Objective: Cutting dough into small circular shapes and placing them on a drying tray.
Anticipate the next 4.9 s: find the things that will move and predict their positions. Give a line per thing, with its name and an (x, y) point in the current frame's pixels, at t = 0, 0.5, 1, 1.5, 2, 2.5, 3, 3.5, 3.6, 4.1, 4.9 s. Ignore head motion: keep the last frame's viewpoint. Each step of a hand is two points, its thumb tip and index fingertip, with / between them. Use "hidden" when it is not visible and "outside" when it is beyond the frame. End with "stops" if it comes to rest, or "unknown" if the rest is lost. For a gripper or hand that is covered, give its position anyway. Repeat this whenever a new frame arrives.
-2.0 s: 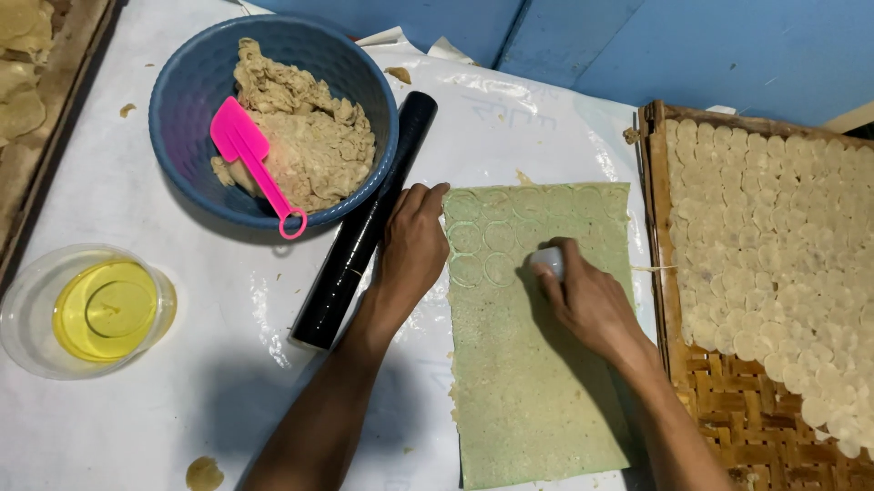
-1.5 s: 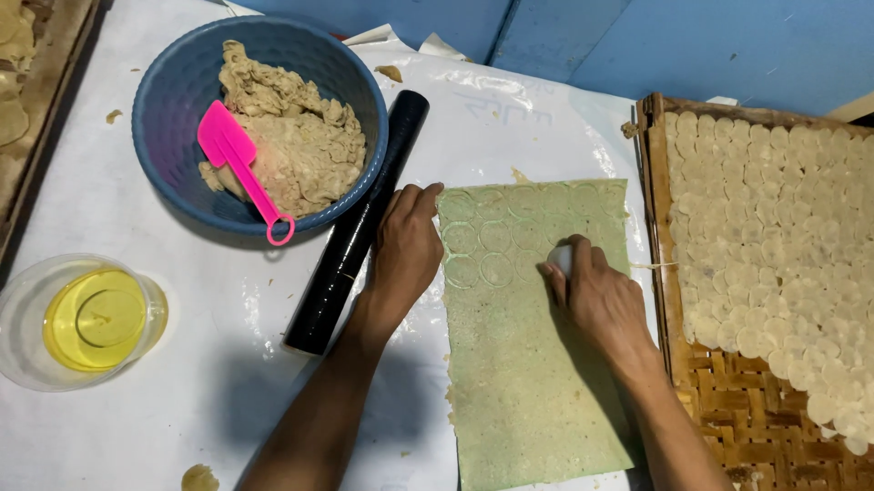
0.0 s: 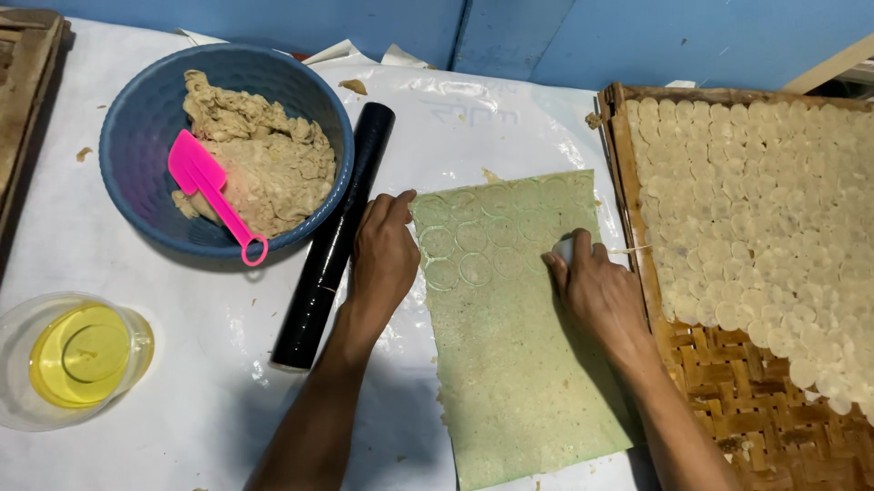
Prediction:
small white round dough cutter: (564, 252) (602, 252) (596, 241) (460, 311) (444, 307) (465, 342) (455, 337) (484, 293) (483, 292) (481, 292) (491, 326)
right hand: (551, 255)/(572, 247) (592, 263)/(609, 239) (583, 246)/(608, 241) (445, 326)/(462, 291) (428, 321)/(458, 286) (451, 356)/(477, 315) (439, 347)/(468, 310) (472, 305)/(493, 274) (466, 303)/(491, 276) (463, 305)/(485, 279) (478, 340)/(505, 304)

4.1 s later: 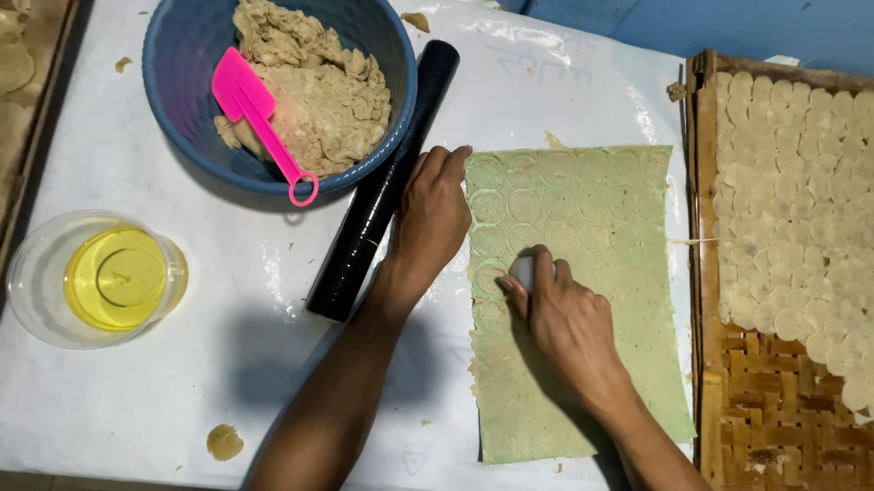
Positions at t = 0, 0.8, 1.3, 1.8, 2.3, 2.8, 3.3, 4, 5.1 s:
small white round dough cutter: (524, 271) (527, 308) (565, 275) (560, 267) (575, 312) (566, 305) (599, 277) (592, 275) (608, 309)
right hand: (503, 281)/(529, 258) (511, 320)/(546, 287) (549, 284)/(573, 259) (545, 270)/(573, 255) (560, 317)/(589, 294) (550, 305)/(581, 297) (586, 281)/(608, 260) (580, 281)/(602, 265) (587, 318)/(606, 300)

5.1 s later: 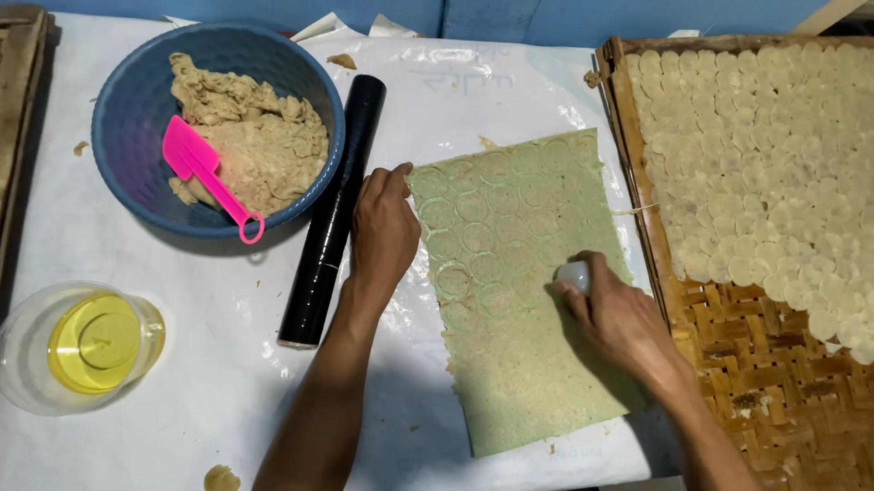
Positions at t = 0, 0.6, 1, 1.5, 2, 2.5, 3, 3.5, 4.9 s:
small white round dough cutter: (572, 278) (582, 245) (597, 251) (601, 286) (628, 262) (613, 256) (599, 421) (578, 439) (461, 280)
green sheet with flattened dough: (533, 288) (533, 288) (533, 288) (533, 288) (533, 288) (533, 288) (533, 288) (527, 292) (522, 211)
left hand: (398, 199)/(413, 170) (395, 200)/(412, 170) (395, 201)/(411, 170) (398, 202)/(415, 173) (400, 202)/(418, 173) (400, 201)/(418, 171) (400, 197)/(413, 168) (398, 203)/(396, 158) (400, 195)/(397, 149)
right hand: (554, 291)/(570, 271) (568, 249)/(592, 241) (589, 261)/(603, 245) (585, 285)/(605, 281) (619, 265)/(637, 246) (601, 260)/(625, 258) (591, 431)/(599, 396) (573, 445)/(579, 417) (447, 294)/(469, 263)

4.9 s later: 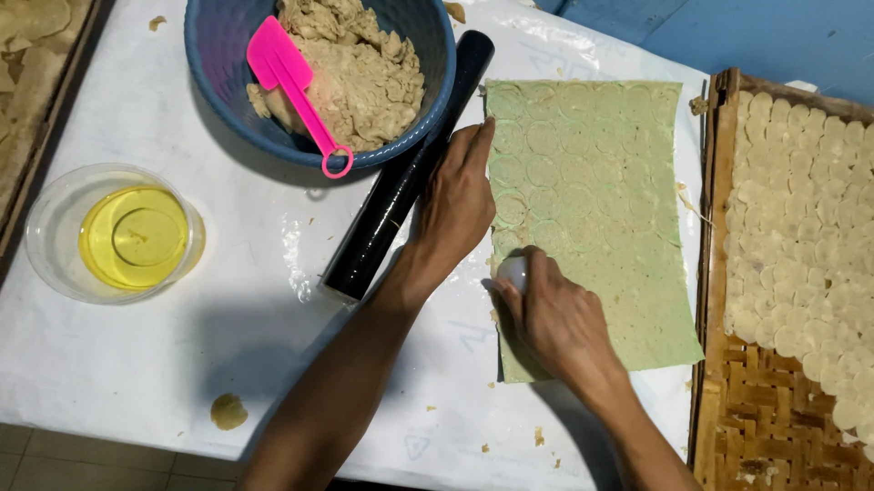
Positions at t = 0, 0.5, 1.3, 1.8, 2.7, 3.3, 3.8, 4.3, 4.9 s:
small white round dough cutter: (513, 274) (518, 304) (526, 353) (519, 349) (550, 270) (563, 309) (559, 304) (558, 347) (555, 345)
right hand: (499, 285)/(524, 260) (500, 309)/(537, 289) (511, 366)/(546, 328) (501, 358)/(540, 330) (535, 279)/(567, 254) (548, 317)/(579, 291) (543, 309)/(574, 290) (542, 354)/(578, 337) (537, 352)/(573, 330)

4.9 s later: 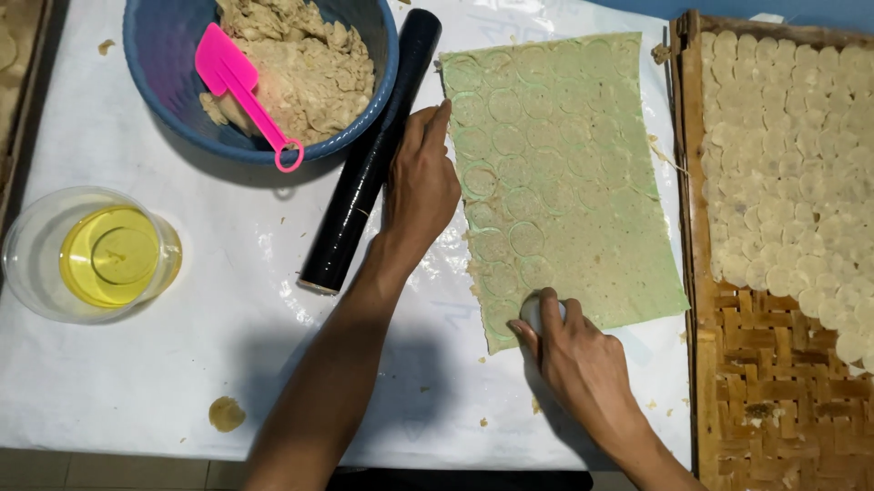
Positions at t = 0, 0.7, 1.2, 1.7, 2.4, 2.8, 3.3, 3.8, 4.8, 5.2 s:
small white round dough cutter: (535, 312) (560, 233) (562, 234) (574, 274) (593, 286) (576, 304) (591, 298) (600, 232) (632, 224) (648, 254)
left hand: (437, 158)/(447, 107) (439, 159)/(451, 108) (441, 158)/(455, 109) (443, 159)/(460, 110) (443, 160)/(456, 109) (444, 163)/(456, 114) (442, 162)/(454, 112) (445, 161)/(459, 111) stops
right hand: (517, 321)/(553, 296) (541, 238)/(571, 219) (549, 240)/(571, 221) (564, 281)/(583, 256) (587, 294)/(613, 271) (558, 306)/(598, 295) (587, 303)/(606, 287) (588, 236)/(614, 219) (621, 236)/(643, 209) (637, 259)/(670, 238)

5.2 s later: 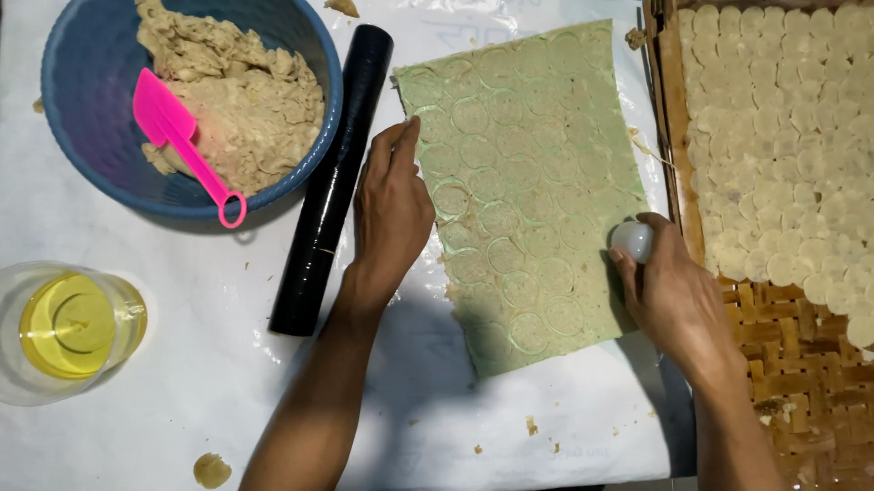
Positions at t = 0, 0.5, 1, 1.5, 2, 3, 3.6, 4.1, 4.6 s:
small white round dough cutter: (632, 241) (610, 238) (670, 253) (650, 238) (665, 259) (610, 269) (594, 262) (603, 317) (599, 312)
right hand: (621, 249)/(653, 222) (598, 240)/(625, 228) (664, 256)/(687, 237) (635, 242)/(670, 241) (656, 260)/(684, 249) (594, 277)/(622, 254) (578, 268)/(613, 252) (591, 325)/(621, 297) (584, 318)/(615, 297)

